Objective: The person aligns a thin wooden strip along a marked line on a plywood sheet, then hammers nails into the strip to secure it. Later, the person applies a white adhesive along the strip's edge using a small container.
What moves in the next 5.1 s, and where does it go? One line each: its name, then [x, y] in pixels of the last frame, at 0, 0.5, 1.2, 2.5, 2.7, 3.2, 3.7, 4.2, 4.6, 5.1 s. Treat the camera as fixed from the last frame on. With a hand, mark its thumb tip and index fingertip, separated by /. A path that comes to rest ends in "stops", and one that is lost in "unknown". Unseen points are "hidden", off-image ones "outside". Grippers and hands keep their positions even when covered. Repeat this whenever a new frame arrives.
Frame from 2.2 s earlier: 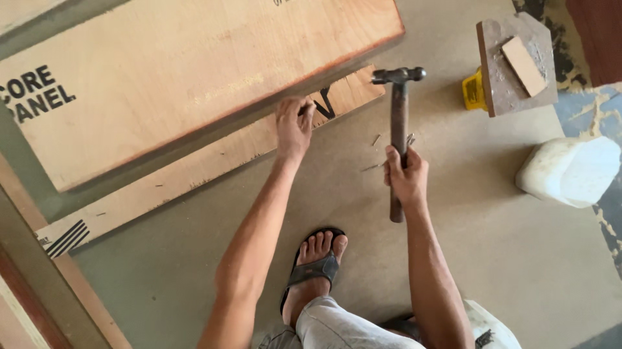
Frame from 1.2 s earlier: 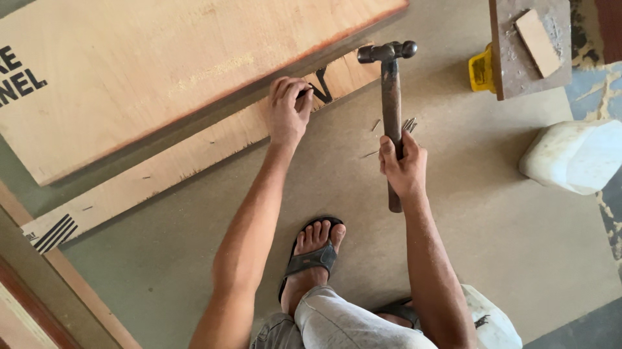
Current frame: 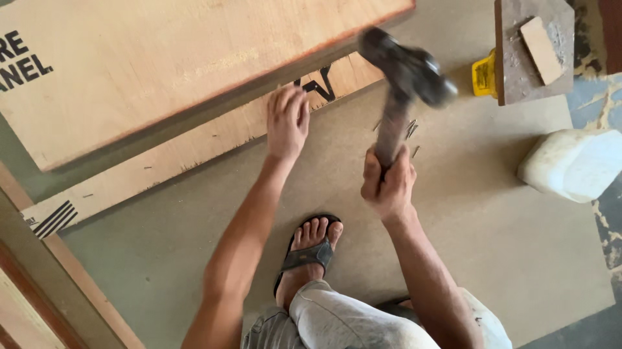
ball-peen hammer: [397, 111] [408, 129] [433, 129] [481, 146] [476, 145] [428, 133] [398, 131] [388, 125] [375, 104] [359, 106]
long thin plywood strip: [206, 142] [206, 142] [273, 115] [269, 109] stops
steel nail: hidden hidden hidden [424, 141] [405, 131] [352, 101] [323, 77] stops
left hand: [309, 102]/[306, 94] [305, 125]/[311, 109] [374, 116]/[388, 108] [415, 147]/[420, 144] [422, 146]/[427, 141] [353, 106]/[353, 101] [324, 80]/[322, 76] stops
right hand: [370, 153]/[376, 153] [364, 154]/[370, 152] [416, 157]/[417, 160] [458, 163]/[452, 170] [455, 162]/[449, 168] [413, 154]/[409, 160] [387, 154]/[386, 159] [378, 154]/[379, 158] [373, 140]/[380, 140] [366, 140]/[377, 139]

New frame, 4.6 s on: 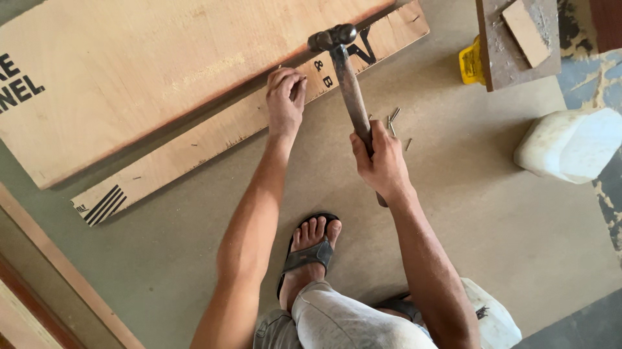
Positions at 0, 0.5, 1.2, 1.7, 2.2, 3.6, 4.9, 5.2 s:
ball-peen hammer: [354, 100] [339, 103] [375, 93] [346, 107] [337, 119] [480, 146] stops
bunch of loose nails: [393, 121] [393, 121] [393, 121] [393, 121] [393, 121] hidden [400, 153] [398, 158]
left hand: [305, 80]/[302, 78] [305, 80]/[303, 79] [306, 107]/[299, 92] [306, 131]/[299, 105] [305, 133]/[302, 105] [379, 136]/[381, 113] [385, 150]/[396, 134] [393, 154]/[396, 148]
right hand: [356, 136]/[363, 136] [350, 137]/[361, 134] [357, 140]/[368, 136] [348, 141]/[357, 138] [341, 149]/[353, 145] [380, 150]/[406, 118] [409, 151]/[414, 144] [573, 153]/[572, 148]

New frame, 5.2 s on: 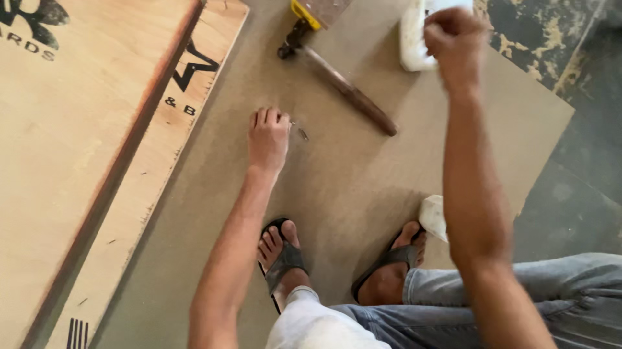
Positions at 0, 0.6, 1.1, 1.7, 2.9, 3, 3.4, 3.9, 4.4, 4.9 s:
ball-peen hammer: [336, 82] [336, 82] [336, 82] [336, 82] [368, 102] [384, 132] stops
long thin plywood strip: [146, 174] [146, 174] [146, 174] [146, 174] [146, 174] [146, 174] [146, 174] [146, 174] [169, 162] [209, 167]
yellow glue tub: [305, 15] [305, 15] [305, 15] [305, 15] [305, 15] [305, 15] [309, 29] [313, 50] [261, 24] [261, 24]
brown board offcut: [328, 8] [328, 8] [328, 8] [328, 8] [328, 8] [328, 8] [322, 4] [356, 4] outside outside
bunch of loose nails: [296, 127] [287, 98] [283, 113] [327, 114] hidden hidden hidden hidden hidden hidden
left hand: [290, 126]/[289, 119] [292, 100]/[287, 101] [290, 115]/[286, 116] [321, 122]/[317, 116] [312, 106]/[306, 124] [314, 106]/[309, 121] [298, 95]/[302, 87] [301, 87]/[301, 77] [213, 127]/[168, 108] [211, 128]/[205, 139]
right hand: [431, 27]/[428, 23] [325, 121]/[331, 115] [307, 137]/[313, 118] [334, 109]/[330, 109] [355, 87]/[370, 63] [353, 57]/[381, 19] [319, 43]/outside [360, 19]/outside [328, 70]/[341, 13] [303, 81]/[317, 12]

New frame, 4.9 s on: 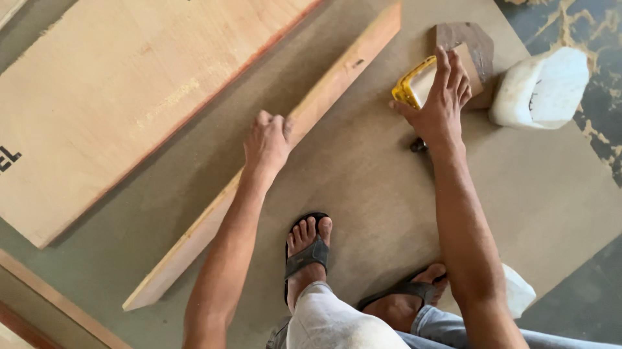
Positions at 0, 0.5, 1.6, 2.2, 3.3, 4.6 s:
long thin plywood strip: [267, 155] [236, 143] [223, 150] [242, 144] [241, 142] [250, 143]
left hand: [289, 122]/[277, 129] [268, 91]/[252, 89] [255, 93]/[244, 112] [282, 91]/[263, 107] [277, 89]/[262, 112] [288, 90]/[274, 107]
right hand: [394, 107]/[440, 49] [378, 84]/[407, 43] [327, 43]/[345, 9] [384, 87]/[421, 46] [357, 82]/[368, 51] [327, 63]/[340, 25]

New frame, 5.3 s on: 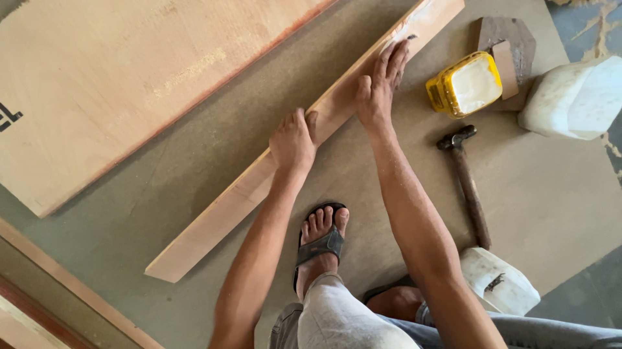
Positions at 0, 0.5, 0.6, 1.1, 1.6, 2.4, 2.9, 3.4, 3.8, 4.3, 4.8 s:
long thin plywood strip: [301, 141] [309, 130] [309, 130] [307, 132] [307, 130] [302, 136] [281, 150] [282, 144] [288, 148] [286, 154] [291, 154]
left hand: [316, 113]/[304, 119] [316, 101]/[308, 109] [315, 100]/[307, 109] [316, 99]/[310, 106] [318, 98]/[311, 102] [307, 109]/[300, 115] [276, 130]/[269, 141] [280, 123]/[272, 134] [292, 122]/[283, 134] [294, 121]/[285, 134] [300, 121]/[289, 129]
right hand: [368, 79]/[394, 40] [357, 98]/[383, 50] [353, 106]/[376, 57] [348, 120]/[352, 80] [441, 119]/[481, 83] [433, 156]/[443, 137] [411, 59]/[435, 23] [398, 76]/[418, 35] [381, 102]/[399, 57] [345, 144]/[357, 101] [359, 163]/[365, 128]

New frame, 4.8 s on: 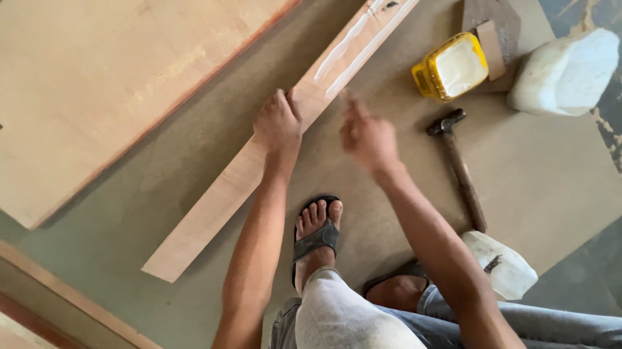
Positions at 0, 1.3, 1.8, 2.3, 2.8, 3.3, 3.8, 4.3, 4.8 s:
long thin plywood strip: [286, 124] [284, 110] [269, 110] [264, 111] [262, 121] [263, 128] [283, 124] [334, 47] [345, 45]
left hand: [292, 89]/[282, 100] [291, 84]/[276, 90] [267, 89]/[255, 100] [267, 85]/[255, 99] [273, 87]/[262, 99] [269, 100]/[257, 93] [260, 150]/[240, 160] [316, 67]/[298, 66] [296, 134]/[285, 136]
right hand: [354, 126]/[357, 89] [382, 83]/[401, 50] outside [353, 46]/outside [318, 94]/[337, 45] [323, 118]/[322, 87] [430, 104]/[443, 78] [413, 110]/[452, 77] [444, 113]/[461, 89]

